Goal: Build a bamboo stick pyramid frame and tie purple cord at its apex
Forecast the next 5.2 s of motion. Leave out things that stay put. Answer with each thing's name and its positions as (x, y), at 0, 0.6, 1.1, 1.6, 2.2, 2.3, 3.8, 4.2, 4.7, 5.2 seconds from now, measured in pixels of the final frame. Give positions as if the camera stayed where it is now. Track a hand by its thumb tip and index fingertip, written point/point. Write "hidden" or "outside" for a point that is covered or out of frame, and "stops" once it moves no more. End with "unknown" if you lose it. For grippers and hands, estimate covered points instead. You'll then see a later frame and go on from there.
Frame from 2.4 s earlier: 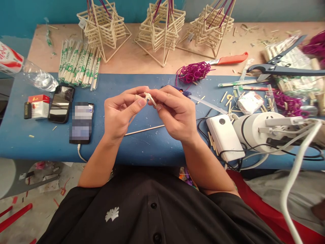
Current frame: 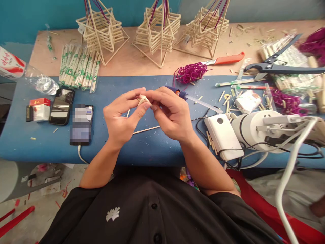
right hand: (153, 106)/(138, 100) (153, 105)/(139, 99) (153, 105)/(139, 100) (153, 107)/(140, 98) (162, 104)/(157, 101) (156, 106)/(153, 103) (156, 118)/(145, 97) (157, 119)/(145, 98) (157, 115)/(148, 96) (160, 101)/(155, 101)

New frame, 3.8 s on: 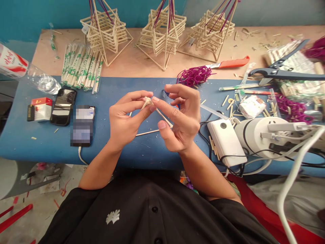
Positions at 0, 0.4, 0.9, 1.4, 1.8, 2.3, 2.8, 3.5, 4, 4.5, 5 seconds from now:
right hand: (160, 124)/(150, 102) (161, 125)/(150, 102) (161, 120)/(153, 101) (164, 106)/(160, 106) (155, 102)/(154, 102) (154, 105)/(152, 98) (157, 110)/(149, 103) (157, 111)/(149, 103) (156, 112)/(147, 104) (145, 125)/(145, 106) (150, 125)/(150, 104)

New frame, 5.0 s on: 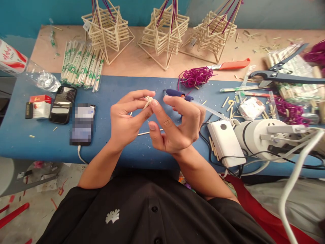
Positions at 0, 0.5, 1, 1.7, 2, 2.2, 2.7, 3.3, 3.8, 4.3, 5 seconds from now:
right hand: (152, 125)/(153, 103) (161, 127)/(154, 104) (162, 125)/(154, 103) (158, 101)/(158, 104) (159, 99)/(153, 100) (155, 100)/(152, 102) (155, 104)/(157, 104) (160, 107)/(152, 104) (161, 109)/(151, 104) (162, 111)/(150, 106) (158, 118)/(152, 96)

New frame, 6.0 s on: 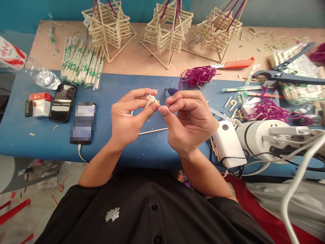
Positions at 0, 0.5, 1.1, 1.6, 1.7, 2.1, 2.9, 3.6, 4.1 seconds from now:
right hand: (161, 105)/(167, 112) (157, 107)/(156, 103) (160, 108)/(154, 99) (159, 106)/(153, 98) (162, 106)/(155, 97) (161, 105)/(155, 99) (162, 100)/(157, 101) (157, 104)/(159, 101) (160, 106)/(154, 102)

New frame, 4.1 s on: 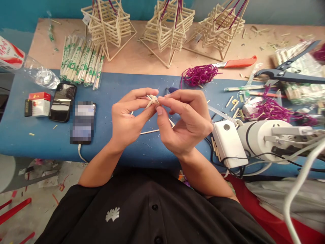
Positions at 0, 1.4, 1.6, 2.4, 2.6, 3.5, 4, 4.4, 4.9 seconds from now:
right hand: (161, 107)/(156, 102) (164, 110)/(158, 95) (163, 110)/(157, 96) (164, 111)/(157, 95) (163, 111)/(156, 99) (161, 114)/(156, 95) (160, 115)/(155, 97) (159, 115)/(154, 95) (164, 112)/(155, 99)

